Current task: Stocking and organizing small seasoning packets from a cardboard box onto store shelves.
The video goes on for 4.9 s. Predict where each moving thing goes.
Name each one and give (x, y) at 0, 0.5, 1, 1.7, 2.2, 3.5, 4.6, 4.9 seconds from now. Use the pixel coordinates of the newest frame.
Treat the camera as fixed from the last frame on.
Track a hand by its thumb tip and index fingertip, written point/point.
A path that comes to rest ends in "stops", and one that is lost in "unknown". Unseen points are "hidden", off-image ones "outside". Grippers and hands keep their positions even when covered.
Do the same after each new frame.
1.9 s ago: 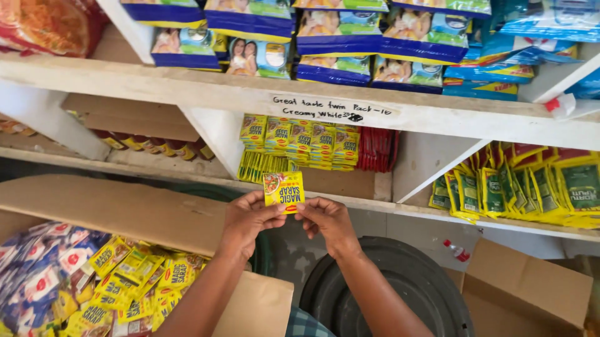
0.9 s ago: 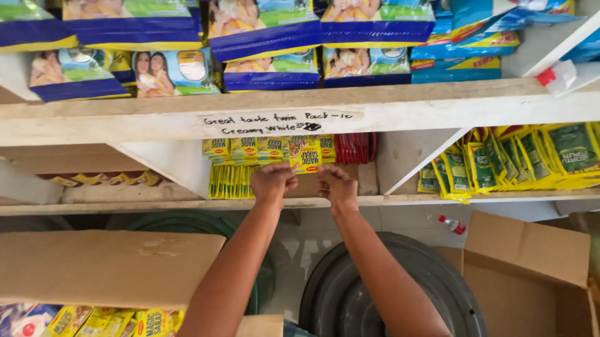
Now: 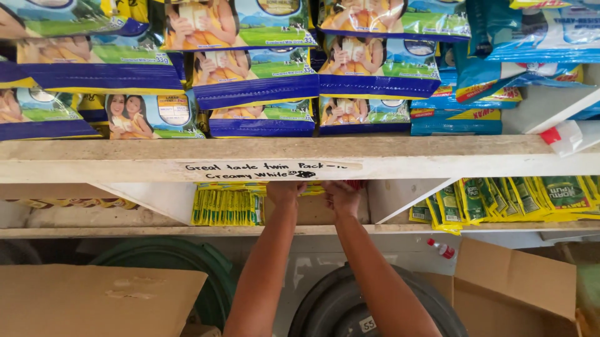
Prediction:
yellow Magic Sarap seasoning packet: hidden hidden hidden hidden hidden outside (161, 325) (294, 189)
left hand: (302, 173)/(296, 178) (295, 177)/(293, 177) (178, 279)/(177, 268) outside outside outside (160, 325)/(161, 290) (289, 191)/(279, 186)
right hand: (326, 181)/(327, 182) (319, 185)/(319, 184) (228, 255)/(227, 247) outside outside outside (190, 307)/(191, 295) (308, 194)/(306, 193)

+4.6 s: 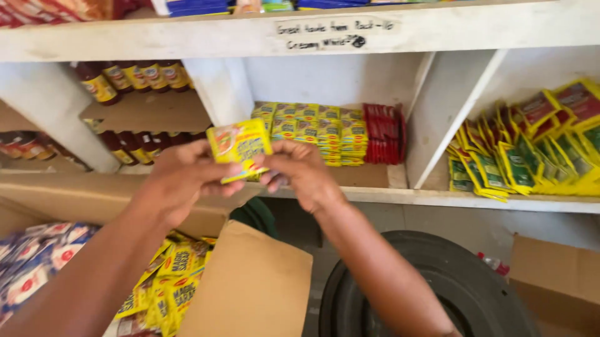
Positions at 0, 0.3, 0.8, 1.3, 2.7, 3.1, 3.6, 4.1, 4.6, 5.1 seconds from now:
yellow Magic Sarap seasoning packet: (241, 150) (343, 108) (351, 100) (353, 104) (365, 102) hidden hidden hidden hidden hidden
yellow Magic Sarap seasoning packet: hidden hidden hidden hidden hidden hidden hidden hidden (92, 259) (227, 246)
left hand: (235, 167)/(235, 152) (337, 119)/(328, 116) (340, 108)/(336, 109) (337, 112)/(339, 112) (336, 128)/(332, 119) (239, 200)/(228, 195) (29, 294)/(24, 296) (111, 239)/(129, 228) (71, 271)/(69, 260) (167, 269)/(183, 258)
right hand: (260, 158)/(259, 156) (355, 118)/(353, 120) (364, 107)/(368, 105) (363, 109)/(361, 107) (359, 133)/(356, 125) (283, 213)/(275, 194) (104, 323)/(83, 295) (108, 318)/(95, 280) (152, 287)/(148, 252) (252, 238)/(244, 226)

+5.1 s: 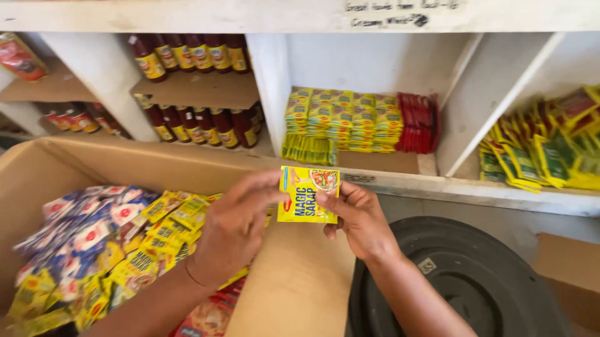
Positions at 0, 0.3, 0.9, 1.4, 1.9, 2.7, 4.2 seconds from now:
yellow Magic Sarap seasoning packet: (308, 195) (359, 207) (416, 155) (389, 125) (390, 124) (390, 124) hidden
left hand: (266, 206)/(284, 196) (362, 186)/(354, 171) (405, 156)/(401, 148) (371, 133)/(369, 130) (364, 105)/(366, 109) (378, 110)/(373, 112) (194, 199)/(188, 195)
right hand: (323, 194)/(313, 186) (370, 202)/(363, 200) (429, 158)/(428, 162) (403, 128)/(403, 126) (386, 145)/(387, 140) (400, 133)/(399, 123) (280, 190)/(270, 178)

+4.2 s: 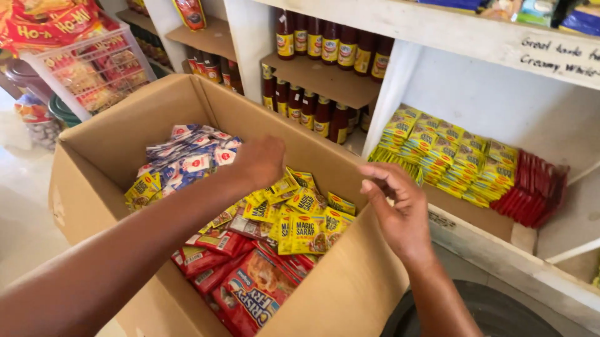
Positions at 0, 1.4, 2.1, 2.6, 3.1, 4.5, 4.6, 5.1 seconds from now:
yellow Magic Sarap seasoning packet: hidden (296, 183) (308, 148) (443, 124) (516, 143) (496, 155) stops
left hand: (278, 162)/(275, 157) (283, 186)/(281, 181) (289, 145)/(290, 144) (442, 125)/(432, 128) (511, 144)/(504, 143) (477, 164)/(469, 164) (477, 161)/(468, 160) (475, 157)/(468, 146)
right hand: (366, 184)/(362, 169) (330, 181)/(333, 165) (321, 151)/(316, 151) (465, 122)/(457, 127) (537, 141)/(540, 147) (529, 169)/(528, 169) (528, 172)/(529, 171) (523, 175)/(528, 173)

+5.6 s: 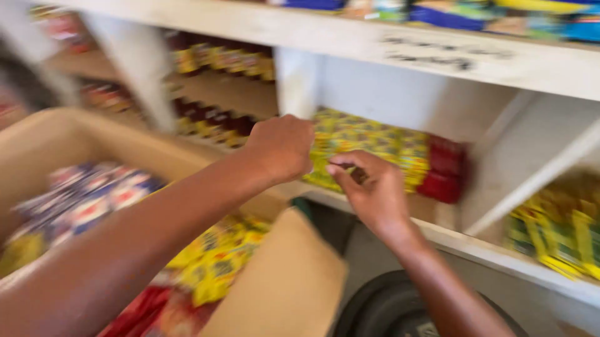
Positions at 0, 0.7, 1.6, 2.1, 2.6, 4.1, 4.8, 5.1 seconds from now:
yellow Magic Sarap seasoning packet: hidden hidden (163, 212) (166, 202) (311, 136) (409, 131) (411, 136) (415, 137)
left hand: (303, 166)/(298, 149) (193, 210)/(190, 206) (183, 211)/(190, 203) (179, 200)/(194, 182) (304, 151)/(301, 140) (393, 136)/(390, 142) (395, 139)/(385, 137) (394, 129)/(388, 127)
right hand: (331, 168)/(334, 160) (192, 244)/(187, 235) (198, 216)/(208, 175) (207, 194)/(209, 196) (322, 140)/(320, 148) (419, 139)/(414, 140) (429, 140)/(426, 137) (425, 144)/(425, 140)

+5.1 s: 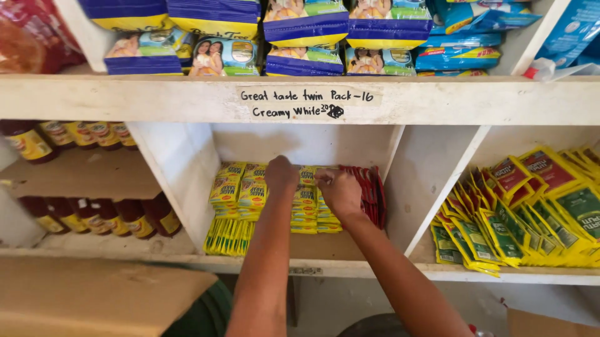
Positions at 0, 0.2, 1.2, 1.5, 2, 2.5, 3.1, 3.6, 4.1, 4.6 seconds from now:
yellow Magic Sarap seasoning packet: hidden hidden hidden hidden hidden (30, 314) (319, 321) (376, 263) (351, 257) (310, 204)
left hand: (291, 167)/(285, 167) (287, 189)/(283, 180) outside outside outside outside/(32, 300) (321, 295)/(314, 288) (371, 264)/(367, 262) (343, 274)/(333, 269) (300, 210)/(295, 212)
right hand: (318, 180)/(317, 175) (305, 199)/(306, 190) outside outside outside (57, 330)/(73, 299) (332, 302)/(323, 301) (383, 276)/(379, 275) (364, 265)/(364, 269) (321, 213)/(323, 209)

